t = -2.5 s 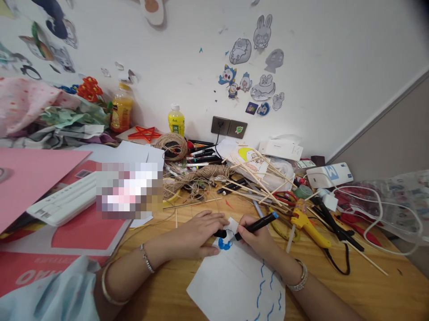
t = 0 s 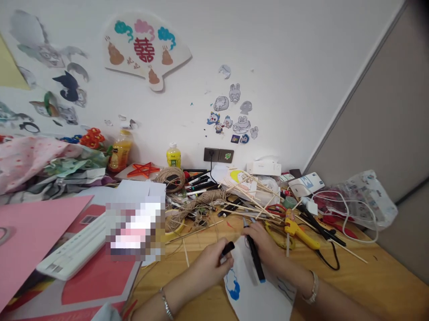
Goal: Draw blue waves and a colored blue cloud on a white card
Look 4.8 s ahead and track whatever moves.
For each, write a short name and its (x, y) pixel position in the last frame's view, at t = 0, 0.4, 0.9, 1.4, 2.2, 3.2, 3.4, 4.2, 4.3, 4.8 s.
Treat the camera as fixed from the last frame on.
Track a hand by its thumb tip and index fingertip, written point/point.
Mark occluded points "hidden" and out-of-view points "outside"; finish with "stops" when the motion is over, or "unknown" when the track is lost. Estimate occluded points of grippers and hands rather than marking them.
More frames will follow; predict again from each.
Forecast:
white card with blue drawing: (258, 285) (242, 232) (246, 229) stops
black marker with blue end: (255, 255) (251, 234) (269, 232) (270, 240) stops
black marker cap: (228, 248) (236, 266) (236, 274) (237, 283) stops
left hand: (231, 260)/(228, 259) (233, 274)/(241, 266) (230, 274)/(241, 269) (230, 274)/(234, 279) (234, 272)/(235, 275) stops
right hand: (249, 237)/(239, 237) (238, 219)/(229, 214) (248, 235)/(254, 245) (249, 242)/(254, 252) stops

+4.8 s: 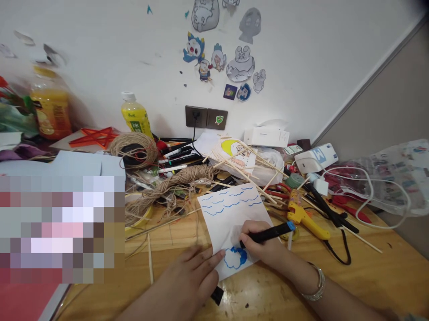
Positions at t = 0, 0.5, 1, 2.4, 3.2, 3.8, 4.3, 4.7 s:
black marker with blue end: (267, 235) (267, 235) (267, 233) (267, 247) stops
right hand: (240, 236)/(247, 247) (241, 236)/(248, 246) (242, 236)/(248, 246) (235, 243)/(236, 252) (236, 244)/(237, 253) stops

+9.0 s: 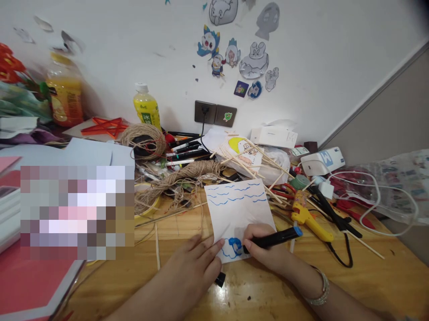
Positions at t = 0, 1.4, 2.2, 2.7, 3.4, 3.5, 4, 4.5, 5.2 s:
left hand: (217, 269)/(217, 266) (216, 268)/(216, 265) (218, 273)/(222, 262) stops

